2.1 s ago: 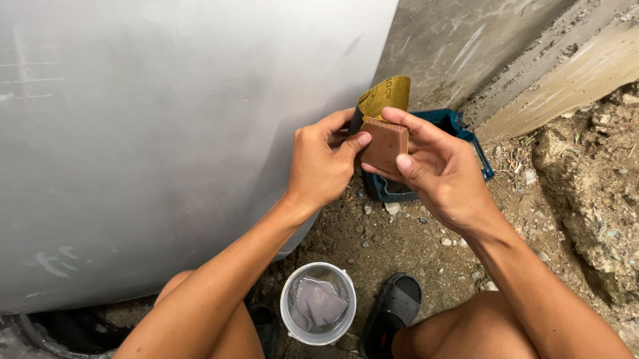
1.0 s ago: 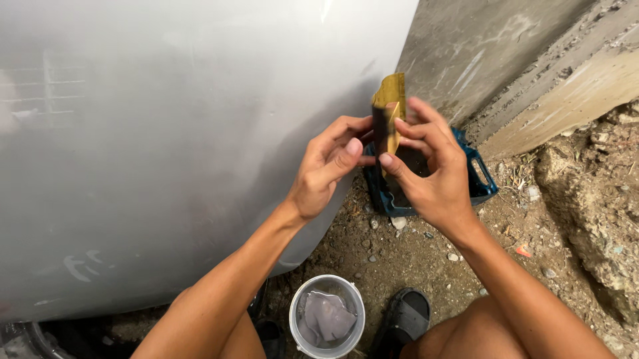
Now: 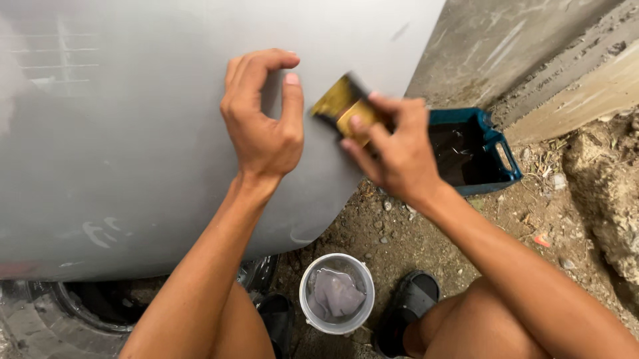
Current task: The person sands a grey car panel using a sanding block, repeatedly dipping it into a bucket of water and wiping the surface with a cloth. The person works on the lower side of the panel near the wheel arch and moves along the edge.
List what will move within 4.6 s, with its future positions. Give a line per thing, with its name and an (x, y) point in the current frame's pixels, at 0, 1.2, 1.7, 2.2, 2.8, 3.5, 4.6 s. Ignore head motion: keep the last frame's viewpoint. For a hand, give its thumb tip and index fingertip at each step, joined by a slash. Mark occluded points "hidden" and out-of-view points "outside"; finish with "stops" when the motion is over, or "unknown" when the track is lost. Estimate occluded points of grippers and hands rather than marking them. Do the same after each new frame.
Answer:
sanding block wrapped in black and yellow sandpaper: (349, 111) (370, 73) (385, 120) (310, 177) (229, 166) (375, 74) (379, 119)
left hand: (289, 77)/(296, 65) (296, 86)/(300, 61) (277, 84)/(280, 68) (250, 76)/(268, 62) (270, 84)/(284, 65) (287, 104)/(279, 55) (363, 137)/(365, 119)
right hand: (349, 147)/(357, 125) (367, 110)/(381, 91) (378, 145)/(383, 129) (321, 188)/(316, 175) (267, 176)/(267, 149) (381, 115)/(387, 100) (368, 155)/(393, 130)

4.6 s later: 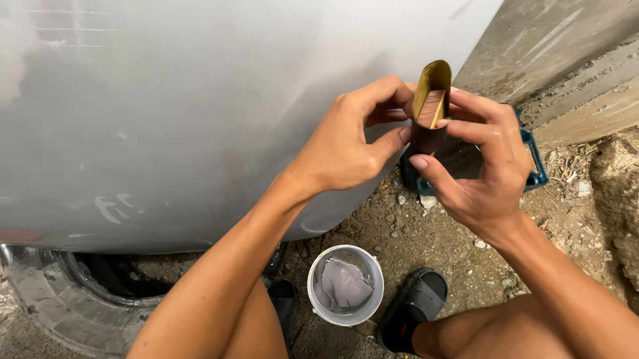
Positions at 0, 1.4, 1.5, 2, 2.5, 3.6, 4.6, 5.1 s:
sanding block wrapped in black and yellow sandpaper: (429, 112) (430, 121) (430, 121) (446, 126) (431, 145) (451, 137) (432, 110) (387, 97)
left hand: (408, 131)/(414, 111) (417, 125)/(416, 86) (417, 128)/(415, 90) (417, 137)/(421, 93) (413, 153)/(425, 114) (427, 132)/(417, 98) (385, 99)/(400, 73) (318, 74)/(328, 59)
right hand: (411, 152)/(444, 126) (470, 121)/(463, 112) (469, 121)/(462, 112) (472, 114)/(478, 112) (470, 147)/(445, 134) (477, 153)/(452, 122) (424, 130)/(438, 117) (372, 127)/(396, 110)

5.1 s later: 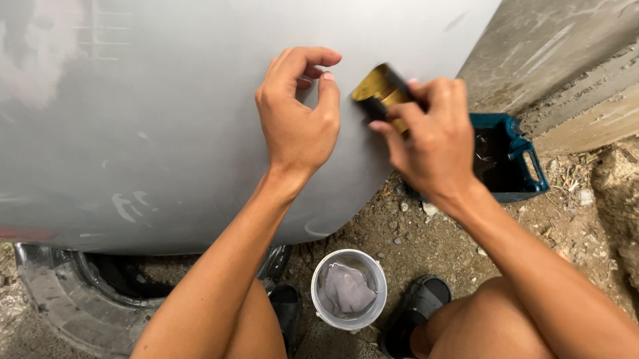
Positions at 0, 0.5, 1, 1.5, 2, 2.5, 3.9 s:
sanding block wrapped in black and yellow sandpaper: (387, 100) (431, 89) (357, 146) (409, 71) (394, 127) (347, 142) (359, 133)
left hand: (325, 76)/(334, 63) (340, 75)/(353, 63) (335, 68)/(347, 59) (322, 64)/(333, 57) (309, 66)/(320, 64) (318, 72)/(329, 68) (337, 68)/(349, 61)
right hand: (374, 127)/(396, 111) (407, 114)/(433, 106) (351, 167)/(351, 145) (394, 102)/(414, 89) (390, 148)/(407, 133) (340, 162)/(348, 140) (359, 151)/(351, 132)

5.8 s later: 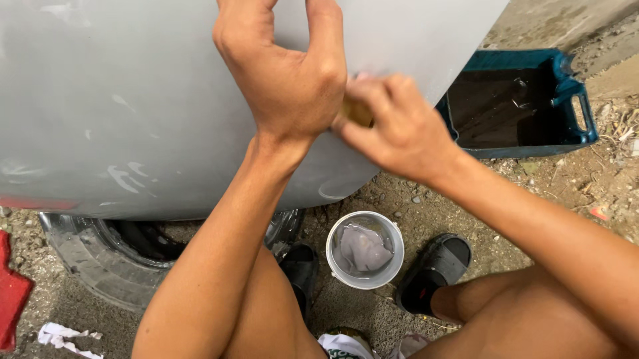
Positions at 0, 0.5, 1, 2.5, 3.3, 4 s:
sanding block wrapped in black and yellow sandpaper: (357, 108) (396, 161) (403, 26) (405, 159) (548, 96) (555, 121)
right hand: (338, 125)/(337, 109) (418, 168)/(400, 164) (412, 61)/(419, 38) (412, 185)/(414, 162) (529, 124)/(562, 101) (539, 150)/(572, 124)

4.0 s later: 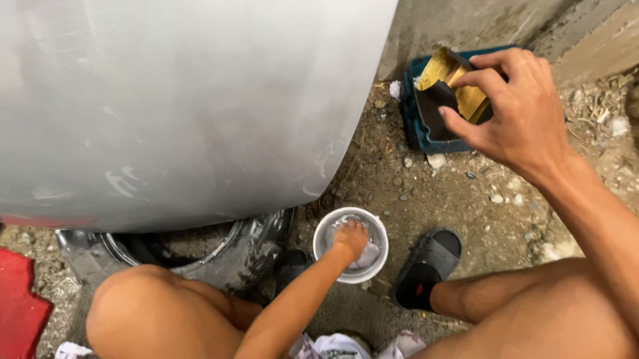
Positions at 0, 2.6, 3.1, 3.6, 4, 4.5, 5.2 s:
grey cloth: (357, 250) (30, 135) (142, 85) (77, 195) (51, 137) (257, 128) outside
left hand: (356, 249)/(363, 230) outside (197, 91)/(131, 52) (118, 195)/(71, 176) outside (271, 175)/(277, 146) outside

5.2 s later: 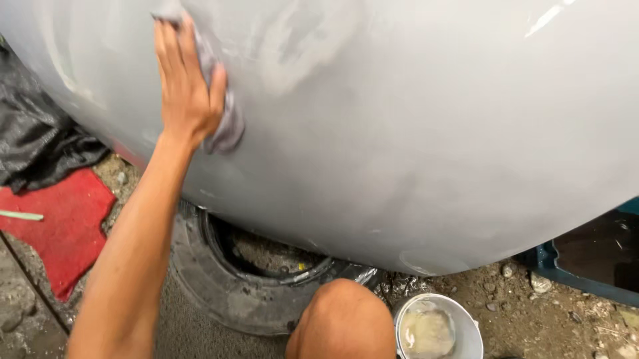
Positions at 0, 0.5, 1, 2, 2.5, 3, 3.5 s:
sanding block wrapped in black and yellow sandpaper: hidden hidden outside outside outside outside (485, 208)
grey cloth: (210, 85) (396, 71) outside (409, 225) (441, 306) (434, 328) (428, 332)

